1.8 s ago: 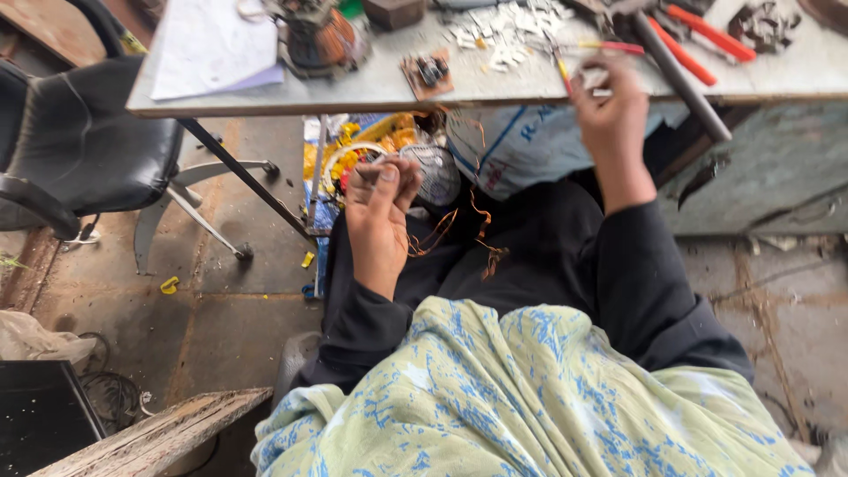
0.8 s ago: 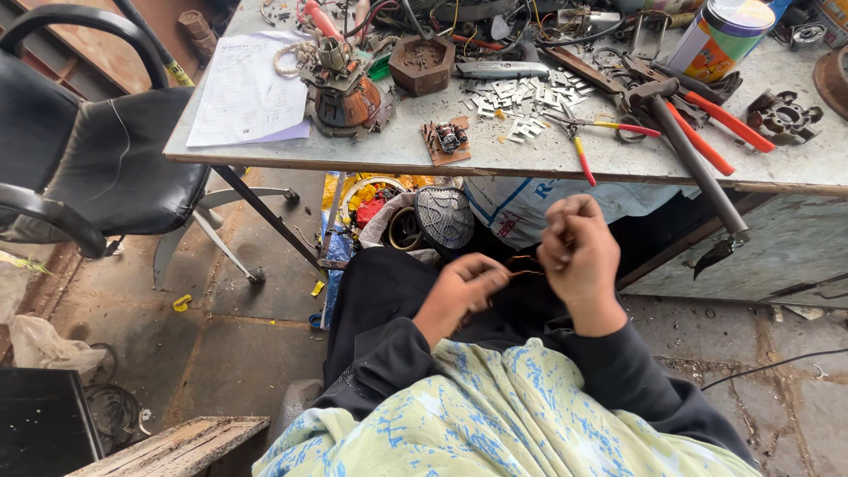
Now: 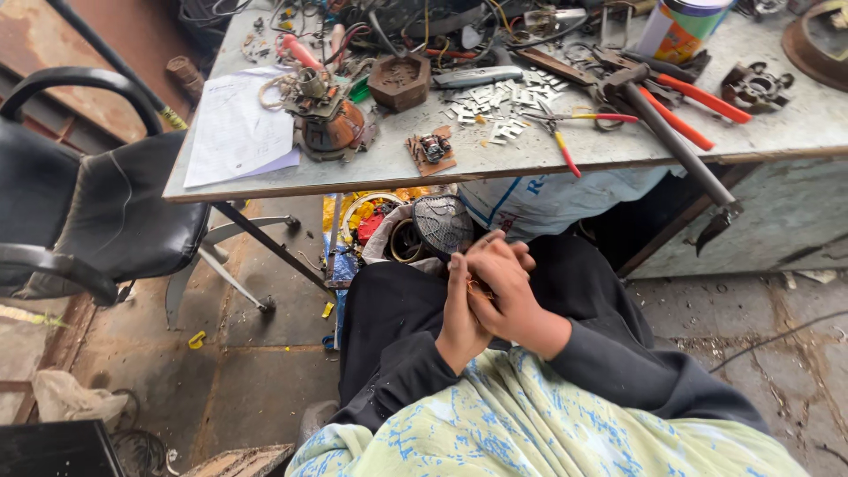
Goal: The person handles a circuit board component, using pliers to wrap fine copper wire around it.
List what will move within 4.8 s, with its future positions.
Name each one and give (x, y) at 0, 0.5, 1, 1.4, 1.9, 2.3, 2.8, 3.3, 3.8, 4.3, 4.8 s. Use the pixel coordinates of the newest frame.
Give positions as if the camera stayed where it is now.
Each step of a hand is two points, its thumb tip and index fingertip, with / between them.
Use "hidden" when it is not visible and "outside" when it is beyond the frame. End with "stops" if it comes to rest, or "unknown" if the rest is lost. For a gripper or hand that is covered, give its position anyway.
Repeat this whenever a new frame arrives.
fine copper wire: (474, 282) hidden hidden hidden (436, 275) hidden hidden hidden hidden hidden hidden
left hand: (453, 255)/(499, 233) (377, 258)/(404, 212) (385, 258)/(415, 214) (438, 262)/(451, 223) (322, 257)/(368, 198) (420, 256)/(449, 225) (390, 225)/(424, 211) (441, 243)/(465, 216) (366, 241)/(406, 204) (424, 244)/(438, 208) (432, 250)/(446, 216)
right hand: (466, 286)/(455, 264) (440, 351)/(417, 287) (415, 278)/(401, 230) (413, 269)/(397, 223) (414, 354)/(391, 299) (435, 244)/(429, 204) (400, 300)/(393, 269) (449, 254)/(430, 210) (399, 334)/(382, 277) (439, 230)/(428, 186) (411, 242)/(402, 182)

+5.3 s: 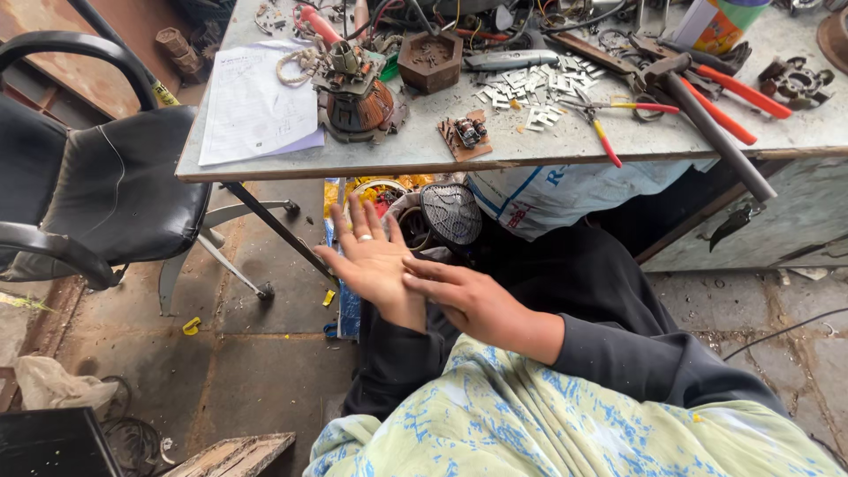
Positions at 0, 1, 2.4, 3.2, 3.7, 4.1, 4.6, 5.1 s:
orange-brown circuit board: (466, 135) (466, 135) (511, 263) (537, 297) (535, 287) (497, 265) (480, 252) (459, 248)
yellow and red handled pliers: (603, 115) (603, 115) (603, 115) (603, 115) (603, 115) (603, 115) (603, 115) (610, 140)
small white bobbin with copper winding: hidden hidden hidden hidden hidden (488, 265) (472, 258) (456, 252)
left hand: (315, 248)/(335, 201) (366, 210)/(379, 198) (529, 291)/(527, 237) (558, 331)/(564, 274) (520, 283)/(551, 274) (471, 250)/(515, 243) (464, 242)/(500, 232) (427, 236)/(478, 217)
right hand: (442, 306)/(406, 279) (504, 119)/(482, 108) (540, 278)/(546, 274) (570, 285)/(578, 273) (595, 254)/(604, 237) (588, 181)/(633, 125) (598, 172)/(643, 121) (614, 193)/(643, 148)

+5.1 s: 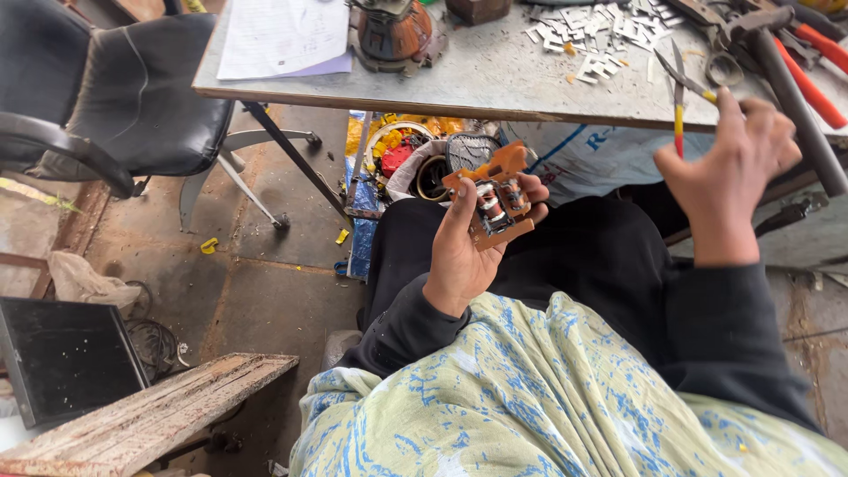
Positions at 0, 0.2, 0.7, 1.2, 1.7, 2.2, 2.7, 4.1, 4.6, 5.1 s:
orange-brown circuit board: (493, 197) (482, 192) (468, 200) (469, 205) (466, 207) (461, 208) (476, 216) (474, 220) (480, 217) (492, 197)
yellow and red handled pliers: (686, 90) (639, 160) (581, 231) (589, 243) (550, 258) (547, 265) (548, 285) (547, 295) (563, 303) (561, 286)
small white bobbin with copper winding: (489, 201) (477, 201) (466, 219) (470, 226) (480, 216) (481, 217) (494, 229) (479, 230) (505, 239) (498, 211)
left hand: (459, 180)/(518, 165) (448, 185)/(504, 165) (428, 202)/(493, 185) (428, 205)/(493, 188) (404, 224)/(453, 151) (428, 253)/(439, 154) (433, 254)/(471, 166) (415, 233)/(471, 164) (472, 251)/(479, 162) (464, 187)/(503, 145)
right hand: (677, 155)/(723, 104) (640, 207)/(674, 149) (588, 256)/(617, 196) (591, 265)/(623, 207) (568, 277)/(586, 224) (556, 275)/(578, 234) (545, 308)/(565, 241) (545, 304)/(559, 248) (558, 302)/(558, 252) (557, 306)/(537, 251)

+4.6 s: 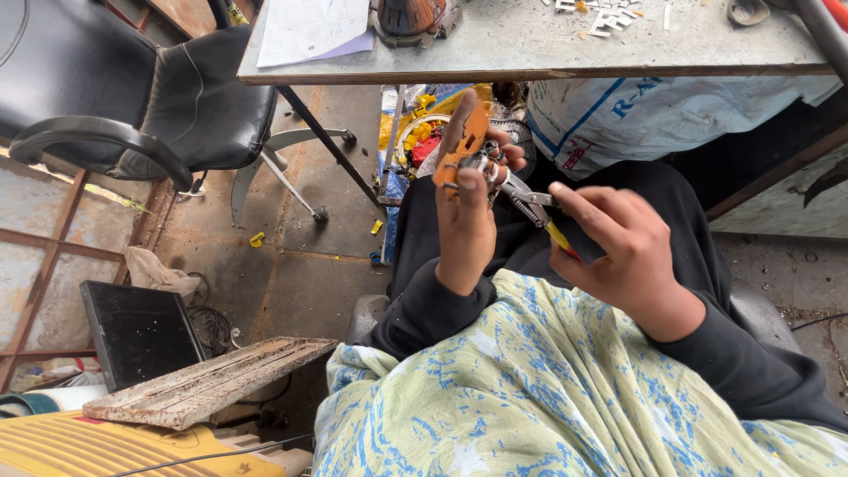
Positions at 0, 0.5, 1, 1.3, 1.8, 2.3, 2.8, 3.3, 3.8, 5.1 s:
orange-brown circuit board: (470, 152) (488, 145) (474, 139) (500, 163) (523, 170) (540, 188) (542, 202) (546, 216) (549, 185) (552, 170)
yellow and red handled pliers: (537, 205) (545, 207) (664, 37) (671, 31) (651, 16) stops
small white bobbin with copper winding: (494, 172) (494, 158) (474, 150) (504, 166) hidden hidden hidden hidden hidden (549, 220)
left hand: (461, 178)/(470, 106) (459, 133)/(497, 96) (428, 132)/(479, 107) (452, 138)/(517, 111) (545, 184)/(561, 151) (562, 223)/(578, 181) (562, 240)/(581, 191) (552, 248)/(574, 212) (564, 210)/(565, 145) (541, 168)/(559, 117)
right hand: (556, 243)/(550, 188) (558, 251)/(538, 201) (668, 79)/(689, 32) (653, 64)/(674, 27) (548, 208)/(533, 160) (563, 221)/(547, 176) (562, 235)/(545, 191) (567, 227)/(554, 201) (564, 200)/(563, 173) (562, 228)/(545, 221)

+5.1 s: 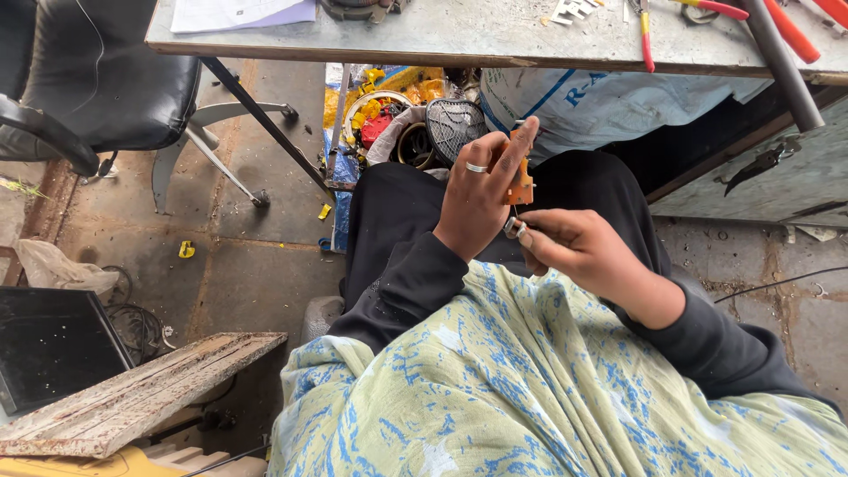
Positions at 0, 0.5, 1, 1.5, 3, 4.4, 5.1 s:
orange-brown circuit board: (521, 179) (535, 182) (514, 181) (498, 181) (488, 149) (481, 165) (493, 178)
yellow and red handled pliers: (652, 13) (652, 13) (652, 13) (640, 30) (505, 187) (515, 249) (532, 243)
small white bobbin with copper winding: (515, 229) (532, 167) (468, 146) (460, 142) hidden hidden (479, 165)
left hand: (508, 174)/(531, 125) (535, 188)/(540, 150) (504, 162)/(510, 139) (466, 142)/(503, 132) (443, 145)/(474, 104) (440, 151)/(473, 104) (500, 181)/(521, 148)
right hand: (529, 238)/(512, 230) (563, 154)/(566, 143) (618, 93)/(677, 14) (641, 101)/(690, 29) (542, 241)/(544, 176) (554, 269)/(555, 199) (564, 262)/(556, 205)

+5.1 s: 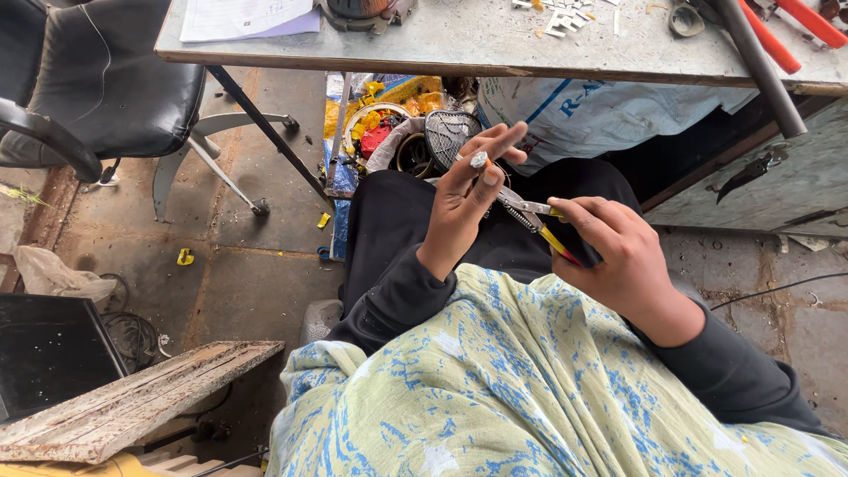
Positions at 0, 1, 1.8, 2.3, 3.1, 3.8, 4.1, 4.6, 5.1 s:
orange-brown circuit board: (493, 172) (479, 260) (474, 239) (501, 217) (515, 199) (511, 205) (505, 196) (491, 178) (499, 188)
yellow and red handled pliers: (529, 213) (517, 238) (502, 243) (532, 215) (528, 226) (525, 232) (534, 223) (548, 205) (543, 199)
small white bobbin with copper winding: (480, 160) (498, 212) (470, 197) (507, 163) (509, 171) (492, 187) hidden hidden hidden
left hand: (499, 175)/(519, 145) (512, 161)/(506, 207) (445, 151)/(465, 189) (484, 169)/(513, 135) (515, 239)/(540, 154) (489, 197)/(550, 168) (502, 167)/(517, 166) (466, 146)/(484, 153) (473, 148)/(492, 159)
right hand: (561, 256)/(553, 200) (543, 260)/(536, 214) (524, 279)/(500, 258) (547, 252)/(542, 212) (549, 262)/(527, 247) (547, 268)/(522, 263) (546, 259)/(535, 226) (555, 241)/(541, 197) (560, 231)/(524, 205)

